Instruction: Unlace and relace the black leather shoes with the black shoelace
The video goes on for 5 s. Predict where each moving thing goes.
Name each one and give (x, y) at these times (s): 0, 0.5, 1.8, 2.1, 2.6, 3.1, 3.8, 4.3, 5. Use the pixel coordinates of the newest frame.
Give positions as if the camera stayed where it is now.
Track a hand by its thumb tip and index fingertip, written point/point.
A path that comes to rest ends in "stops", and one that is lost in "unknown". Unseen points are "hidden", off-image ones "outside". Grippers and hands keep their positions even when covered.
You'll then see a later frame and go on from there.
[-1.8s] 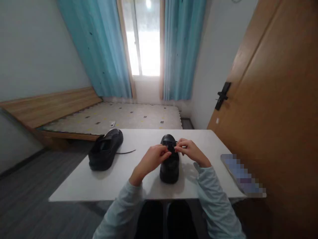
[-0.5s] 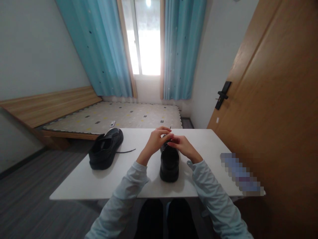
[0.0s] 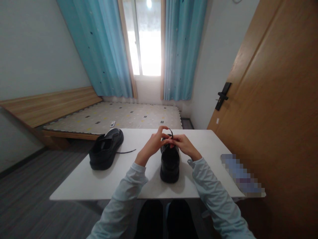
black shoelace: (172, 137) (173, 138) (172, 140) (172, 141) (173, 140) (173, 140) (170, 141) (170, 143) (171, 146)
left hand: (171, 141)/(170, 131) (170, 143)/(168, 142) (171, 145)/(169, 141) (170, 144)/(169, 144) (171, 145)/(173, 140) (171, 145)/(172, 143) (162, 133)/(161, 138) (162, 131)/(159, 137) (161, 132)/(156, 137)
right hand: (168, 140)/(168, 144) (170, 140)/(169, 142) (174, 138)/(172, 139) (175, 138)/(173, 139) (176, 137)/(174, 139) (175, 139)/(173, 139) (176, 138)/(173, 140) (178, 139)/(177, 142) (182, 139)/(182, 145)

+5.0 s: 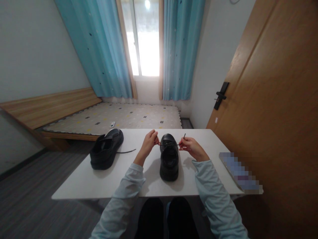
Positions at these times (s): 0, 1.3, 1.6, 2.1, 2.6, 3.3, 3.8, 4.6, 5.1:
left hand: (159, 132)/(155, 137) (168, 145)/(166, 145) (165, 148)/(164, 147) (164, 148)/(165, 148) (161, 144)/(163, 146) (161, 146)/(165, 145) (160, 146)/(164, 146) (166, 141)/(167, 141) (168, 145)/(168, 145)
right hand: (180, 139)/(180, 144) (170, 147)/(177, 148) (171, 147)/(174, 151) (174, 145)/(174, 149) (178, 145)/(181, 150) (180, 150)/(173, 150) (174, 147)/(168, 144) (172, 145)/(168, 143) (171, 146)/(168, 144)

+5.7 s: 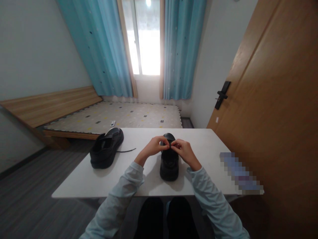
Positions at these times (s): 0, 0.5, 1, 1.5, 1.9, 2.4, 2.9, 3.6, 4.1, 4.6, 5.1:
black leather shoe: (169, 159) (169, 159) (169, 159) (169, 159) (169, 159) (169, 159) (169, 159) (169, 159) (169, 159) (168, 155) (174, 150)
left hand: (168, 147)/(169, 148) (167, 145)/(169, 146) (165, 146)/(166, 147) (165, 146)/(164, 147) (167, 145)/(164, 148) (167, 145)/(164, 148) (166, 146)/(164, 149) (165, 145)/(163, 148) (165, 153)/(166, 150) (162, 172)/(163, 159) (165, 177)/(165, 165)
right hand: (171, 147)/(170, 147) (172, 145)/(173, 146) (174, 146)/(175, 146) (174, 145)/(176, 146) (172, 149)/(175, 149) (172, 148)/(174, 147) (175, 148)/(177, 147) (175, 148)/(177, 148) (175, 148)/(176, 147) (166, 172)/(166, 165) (175, 161)/(173, 158)

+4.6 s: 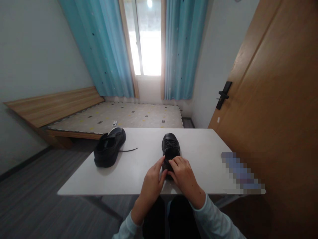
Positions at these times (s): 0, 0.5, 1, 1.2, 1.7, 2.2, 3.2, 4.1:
black leather shoe: (170, 154) (176, 149) (189, 139) (193, 138) (198, 138) (199, 138) stops
black leather shoe: (109, 147) (109, 147) (109, 147) (109, 147) (109, 147) (109, 147) (113, 145) (166, 154)
black shoelace: (171, 144) (176, 140) (190, 131) (194, 130) (199, 130) stops
left hand: (165, 170)/(165, 158) (167, 175)/(167, 164) (166, 177)/(169, 173) (166, 177)/(169, 173) (165, 178)/(168, 174) (150, 162)/(152, 158) (113, 148)/(114, 142) (169, 170)/(173, 165)
right hand: (169, 170)/(168, 164) (177, 160)/(176, 157) (192, 146)/(192, 143) (195, 145)/(196, 142) (202, 144)/(202, 140) (202, 144)/(202, 140) (177, 149)/(176, 147) (173, 157)/(171, 147)

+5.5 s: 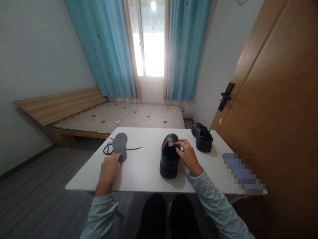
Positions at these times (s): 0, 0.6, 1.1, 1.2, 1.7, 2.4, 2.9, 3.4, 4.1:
black leather shoe: (169, 157) (172, 159) (163, 158) (163, 158) (163, 158) (174, 160) (170, 163) stops
gray insole: (119, 147) (163, 152) (173, 153) (174, 154) (175, 166) (158, 170) (176, 158) (181, 163) (181, 159)
left hand: (117, 161)/(122, 155) (154, 169)/(162, 163) (172, 178)/(178, 173) (174, 178)/(179, 175) (155, 152)/(160, 142) (163, 156)/(168, 152) (167, 153)/(174, 152) (168, 151)/(173, 153) (167, 155)/(176, 150)
right hand: (177, 148)/(174, 145) (175, 148)/(174, 145) (182, 141)/(180, 137) (183, 138)/(182, 134) (176, 141)/(175, 135) (175, 148)/(172, 143) (176, 141)/(175, 143) stops

